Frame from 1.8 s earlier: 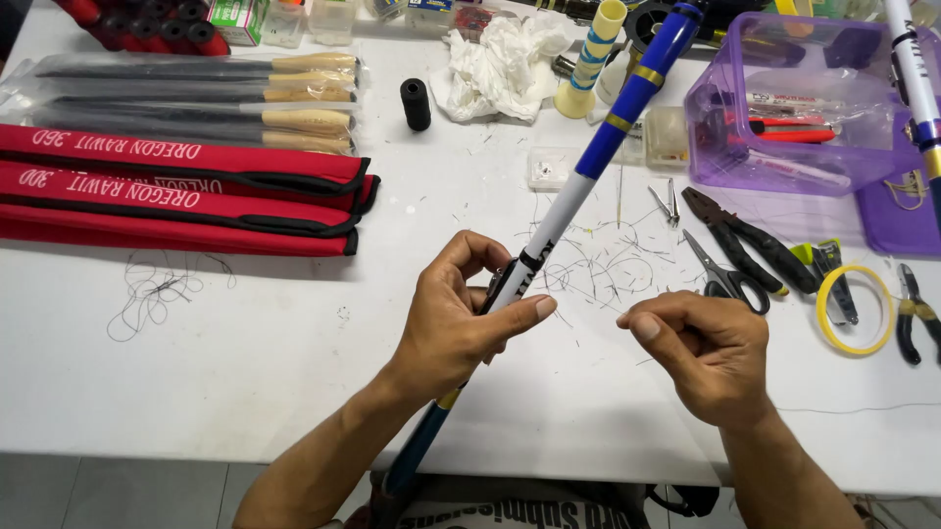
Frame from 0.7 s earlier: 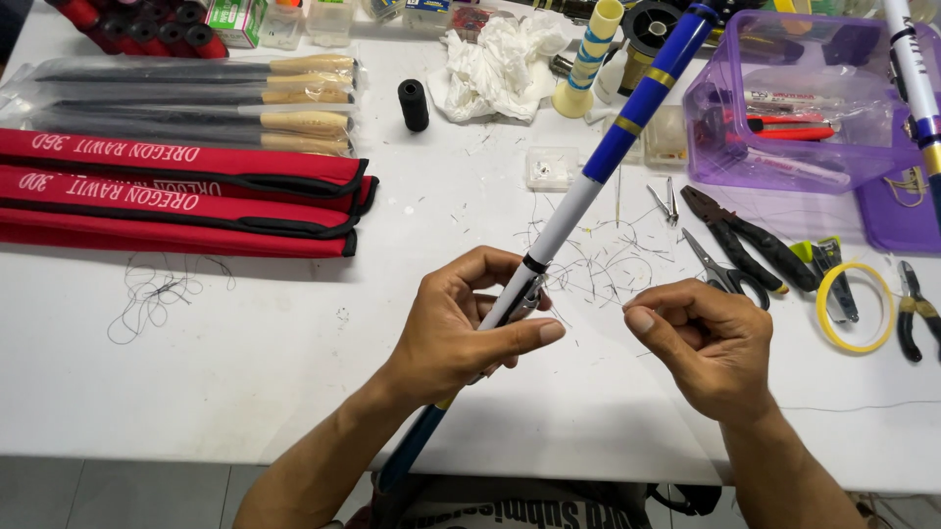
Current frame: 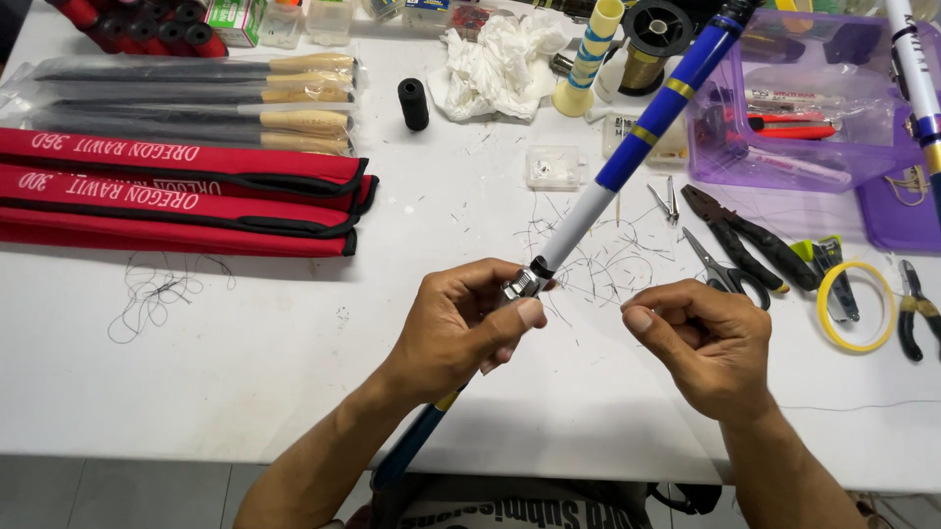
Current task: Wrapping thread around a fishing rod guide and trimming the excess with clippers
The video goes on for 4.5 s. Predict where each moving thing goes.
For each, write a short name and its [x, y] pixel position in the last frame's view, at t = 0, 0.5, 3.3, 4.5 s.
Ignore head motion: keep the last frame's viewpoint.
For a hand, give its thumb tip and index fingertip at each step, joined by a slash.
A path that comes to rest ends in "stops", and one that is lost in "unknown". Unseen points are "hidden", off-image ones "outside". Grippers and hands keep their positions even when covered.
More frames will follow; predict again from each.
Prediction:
blue and white telescopic fishing rod: [559, 247] [576, 247] [515, 265] [563, 258]
thin black wrapping thread: [607, 301] [606, 304] [619, 420] [609, 317]
left hand: [540, 308]/[550, 285] [536, 300]/[548, 285] [499, 284]/[501, 313] [556, 326]/[522, 293]

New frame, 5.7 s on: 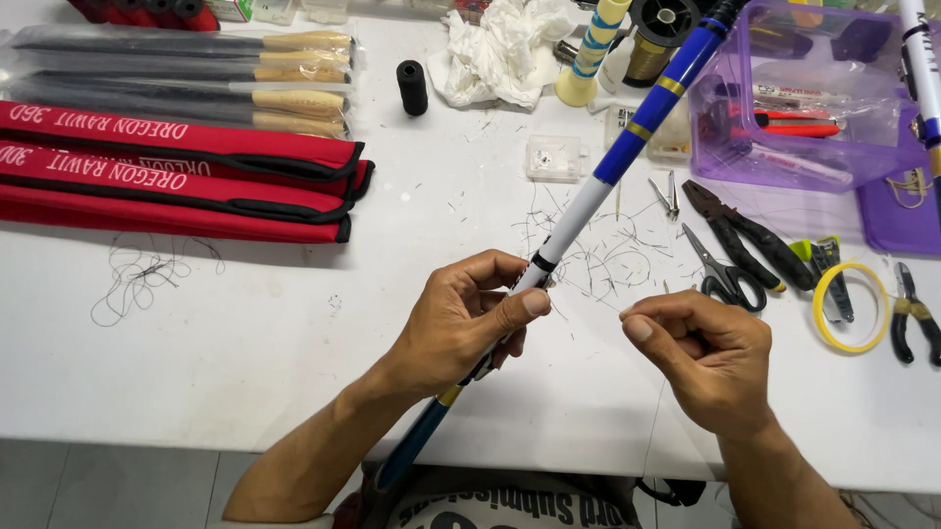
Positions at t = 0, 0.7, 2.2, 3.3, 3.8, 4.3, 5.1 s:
blue and white telescopic fishing rod: [562, 238] [572, 240] [587, 234] [568, 236] [577, 235] [575, 234] [583, 235]
left hand: [546, 299]/[540, 292] [563, 336]/[540, 283] [549, 316]/[533, 278] [537, 301]/[546, 299] [540, 310]/[537, 290] [543, 314]/[523, 276] [540, 305]/[540, 286]

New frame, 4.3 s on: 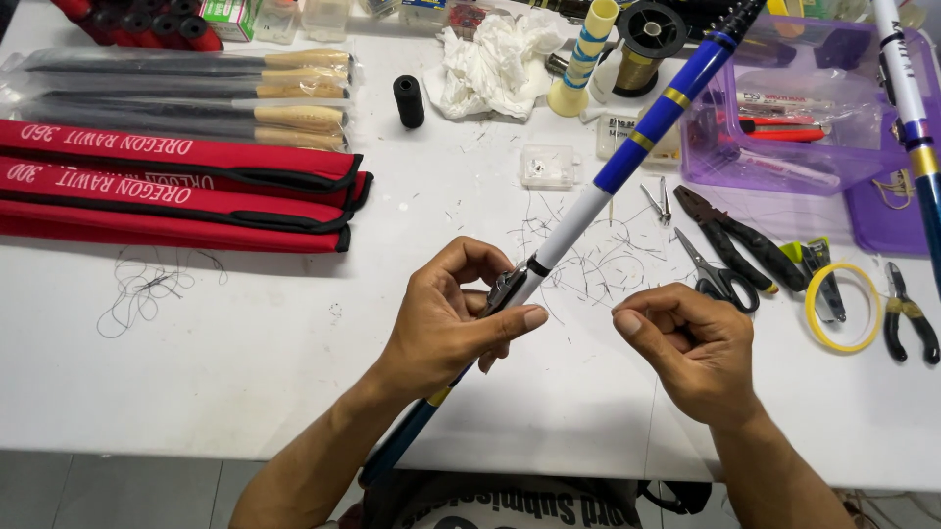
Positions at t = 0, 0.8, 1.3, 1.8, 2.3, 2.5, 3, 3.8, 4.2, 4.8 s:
blue and white telescopic fishing rod: [565, 237] [573, 237] [563, 236] [575, 240] [577, 240] [579, 240] [579, 239] [573, 237] [583, 241] [587, 244]
left hand: [535, 315]/[516, 279] [532, 306]/[533, 288] [543, 335]/[523, 294] [526, 298]/[544, 295] [530, 307]/[538, 295] [528, 301]/[543, 289] [534, 302]/[550, 302] [543, 312]/[527, 293] [534, 303]/[550, 315] [552, 359]/[542, 311]
right hand: [620, 320]/[619, 316] [620, 321]/[618, 318] [618, 324]/[615, 319] [621, 324]/[616, 319] [620, 324]/[615, 320] [619, 325]/[613, 320] [619, 325]/[613, 321] [636, 343]/[630, 336] [628, 331]/[621, 319] [633, 338]/[625, 329]

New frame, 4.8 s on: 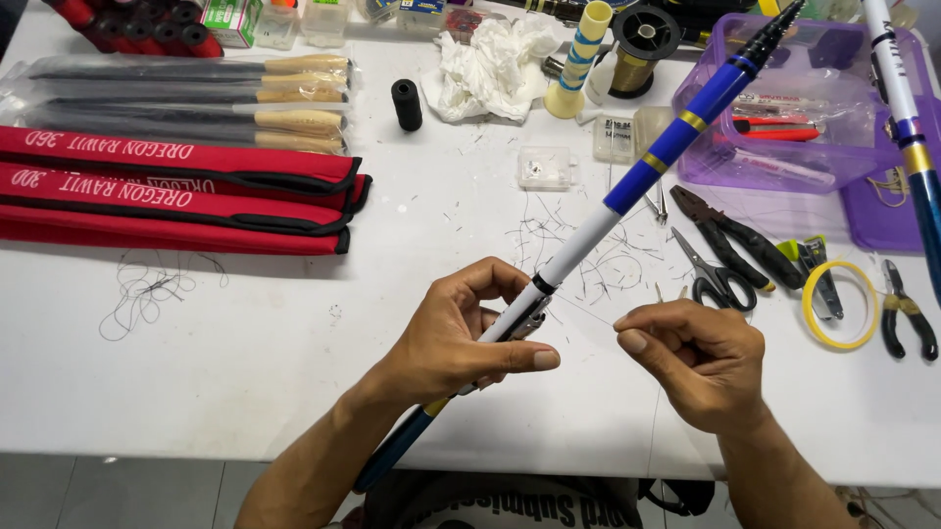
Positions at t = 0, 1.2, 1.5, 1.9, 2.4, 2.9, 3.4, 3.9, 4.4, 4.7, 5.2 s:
blue and white telescopic fishing rod: [582, 242] [580, 240] [575, 238] [557, 233] [570, 235] [574, 236] [578, 235] [574, 235] [572, 239] [586, 244] [597, 250]
left hand: [548, 357]/[538, 309] [525, 311]/[545, 300] [535, 328]/[526, 295] [540, 324]/[519, 287] [530, 328]/[521, 295] [516, 313]/[528, 299] [525, 304]/[531, 297] [525, 303]/[536, 306] [538, 329]/[531, 302] [533, 314]/[544, 299] [539, 320]/[549, 306]
right hand: [630, 336]/[621, 327] [623, 334]/[619, 325] [618, 331]/[616, 326] [628, 356]/[631, 348] [627, 334]/[629, 330] [621, 335]/[614, 327] [622, 329]/[619, 322] [621, 331]/[619, 325] [618, 330]/[614, 323] [615, 331]/[611, 325] [615, 338]/[609, 331]

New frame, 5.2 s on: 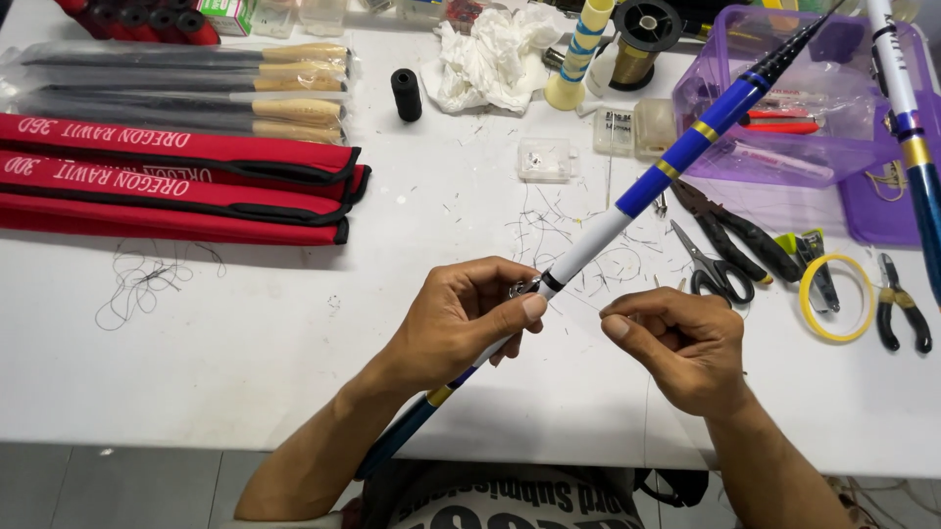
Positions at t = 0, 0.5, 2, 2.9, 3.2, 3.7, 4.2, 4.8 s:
blue and white telescopic fishing rod: [595, 238] [588, 242] [575, 231] [558, 230] [564, 231] [573, 233] [576, 244] [550, 260]
thin black wrapping thread: [590, 307] [584, 312] [592, 305] [595, 305] [594, 300] [598, 307] [582, 316] [611, 395]
left hand: [537, 308]/[547, 295] [531, 299]/[537, 319] [537, 319]/[517, 291] [540, 327]/[520, 296] [535, 311]/[535, 298] [537, 316]/[532, 295] [540, 303]/[534, 322] [531, 293]/[501, 323]
right hand: [612, 327]/[606, 320] [606, 330]/[599, 322] [612, 320]/[610, 316] [618, 316]/[614, 315] [615, 316]/[613, 314] [618, 319]/[613, 318] [600, 328]/[595, 329] [662, 256]/[652, 238]

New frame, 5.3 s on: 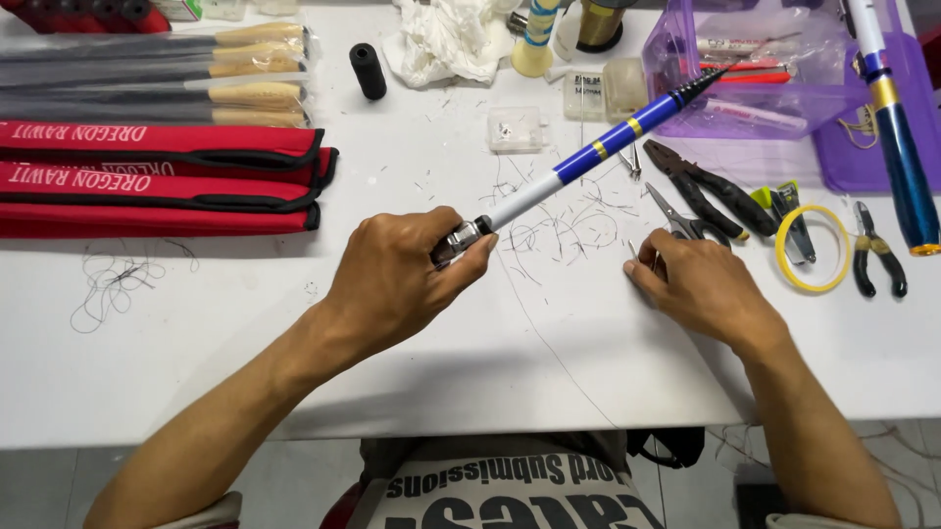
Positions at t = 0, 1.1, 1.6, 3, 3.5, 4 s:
blue and white telescopic fishing rod: [503, 213] [544, 273] [529, 272] [528, 260] [473, 230] [472, 221]
thin black wrapping thread: [544, 341] [570, 358] [568, 360] [566, 359] [555, 350] [545, 353]
small brass-tinted metal clippers: [640, 262] [636, 268] [638, 265] [627, 256] [720, 246] hidden
left hand: [488, 244]/[442, 258] [574, 284]/[526, 272] [576, 281]/[528, 270] [578, 265]/[535, 255] [510, 234]/[459, 242] [469, 239]/[452, 269]
right hand: [631, 268]/[652, 269] [629, 296]/[697, 263] [629, 294]/[695, 262] [624, 292]/[679, 255] [717, 253]/[752, 205] [582, 259]/[603, 253]

